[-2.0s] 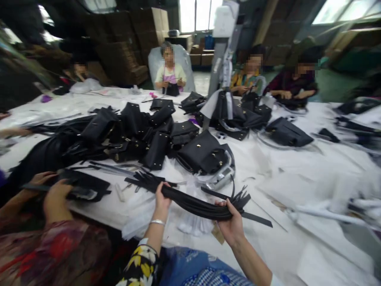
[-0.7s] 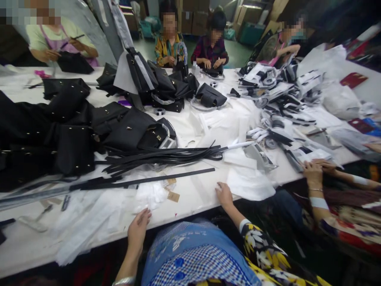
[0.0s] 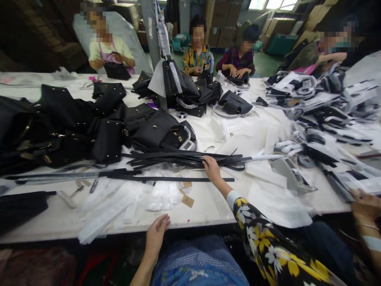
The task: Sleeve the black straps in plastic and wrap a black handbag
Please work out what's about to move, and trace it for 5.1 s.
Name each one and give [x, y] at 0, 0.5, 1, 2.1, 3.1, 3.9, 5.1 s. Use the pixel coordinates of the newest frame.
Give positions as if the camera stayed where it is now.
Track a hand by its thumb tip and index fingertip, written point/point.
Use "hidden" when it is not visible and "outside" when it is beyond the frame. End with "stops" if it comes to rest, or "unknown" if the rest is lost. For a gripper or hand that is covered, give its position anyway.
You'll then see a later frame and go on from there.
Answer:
black strap: hidden hidden [187, 209] [183, 228] [173, 229] [177, 237] [171, 228]
clear plastic sleeve: hidden hidden hidden hidden [160, 239] [151, 224] [157, 216]
left hand: [168, 219]/[167, 215] [177, 204]/[177, 202] [155, 180]/[161, 181] [134, 220]/[140, 219] [166, 247]/[171, 240] [142, 228]/[140, 227] [156, 229]/[158, 220]
right hand: [204, 162]/[201, 157] [195, 157]/[194, 153] [207, 223]/[202, 214] [173, 233]/[171, 236] [155, 228]/[152, 228] [173, 248]/[175, 260] [164, 243]/[162, 227]

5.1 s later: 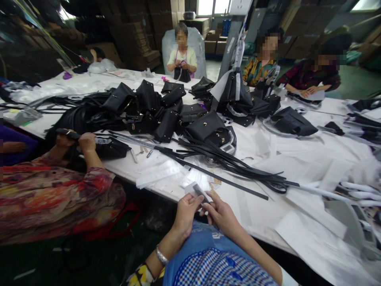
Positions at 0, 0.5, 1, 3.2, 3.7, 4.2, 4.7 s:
black strap: [205, 202] [199, 193] [198, 191] [149, 133] [149, 144] stops
black strap: [214, 176] [214, 176] [214, 176] [214, 176] [213, 172] [210, 175] [204, 200]
clear plastic sleeve: [195, 189] [185, 176] [187, 175] [146, 132] [137, 139] stops
right hand: [204, 205]/[201, 196] [203, 203]/[203, 183] [206, 206]/[205, 185] [173, 137]/[171, 140] [202, 170]/[199, 166] [204, 178]/[201, 170] [212, 184]/[206, 187]

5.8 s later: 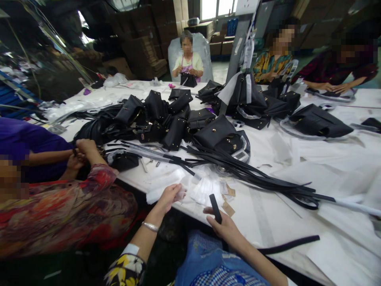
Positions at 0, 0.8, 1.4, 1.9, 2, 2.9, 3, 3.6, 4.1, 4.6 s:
black strap: [223, 230] [225, 242] [225, 238] [225, 233] [225, 233] [227, 233] [227, 233] [225, 231] [220, 218] [205, 203]
clear plastic sleeve: [180, 191] [208, 220] [200, 207] [202, 206] [203, 206] [204, 205] [204, 205] [209, 209] [190, 190] [181, 176]
left hand: [181, 184]/[184, 189] [212, 220]/[213, 217] [203, 203]/[200, 205] [203, 203]/[203, 202] [204, 204]/[204, 203] [204, 203]/[205, 203] [203, 203]/[205, 203] [213, 210]/[213, 211] [201, 200]/[201, 200] [208, 206]/[208, 205]
right hand: [207, 214]/[205, 211] [213, 209]/[211, 203] [216, 227]/[210, 243] [215, 222]/[214, 232] [214, 222]/[214, 232] [217, 221]/[216, 230] [217, 221]/[216, 231] [215, 221]/[215, 239] [219, 222]/[215, 201] [222, 228]/[221, 199]

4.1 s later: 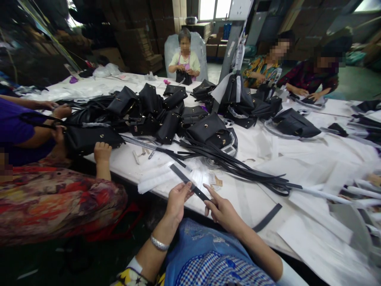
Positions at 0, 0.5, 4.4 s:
black strap: [207, 199] [194, 185] [155, 148]
clear plastic sleeve: [182, 176] [173, 160] [142, 143]
left hand: [191, 183]/[191, 184] [197, 187]/[197, 188] [180, 164]/[182, 162]
right hand: [206, 202]/[204, 185] [209, 205]/[209, 183] [188, 176]/[187, 174]

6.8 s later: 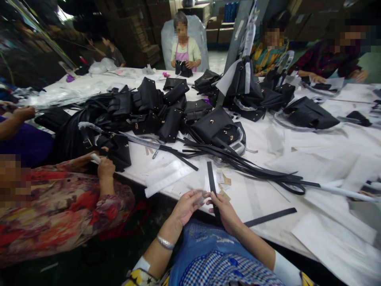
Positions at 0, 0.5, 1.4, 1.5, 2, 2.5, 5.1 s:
black strap: [218, 216] [227, 215] [239, 229] [239, 229] [240, 227] [241, 227] [213, 184]
clear plastic sleeve: [202, 199] [210, 204] [202, 181] [205, 181] [205, 181] [205, 180] [213, 184]
left hand: [202, 193]/[204, 192] [215, 205]/[217, 203] [204, 181]/[204, 181] [205, 180]/[204, 181] [204, 180]/[204, 181] [204, 180]/[204, 181] [232, 207]/[228, 210]
right hand: [211, 193]/[204, 197] [214, 205]/[214, 206] [233, 222]/[227, 225] [234, 222]/[228, 228] [234, 221]/[228, 223] [236, 221]/[231, 226] [235, 207]/[229, 185]

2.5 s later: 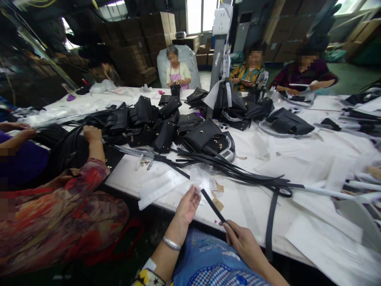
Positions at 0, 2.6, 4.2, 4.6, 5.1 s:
black strap: [232, 232] [203, 189] [151, 148] [140, 149] [140, 149]
clear plastic sleeve: [197, 188] [202, 189] [147, 146] [137, 148] [137, 148]
left hand: [195, 187]/[194, 188] [214, 207]/[213, 210] unknown
right hand: [224, 224]/[221, 231] [220, 208]/[216, 189] [175, 155]/[176, 162] [194, 155]/[193, 154] [201, 156]/[200, 153]

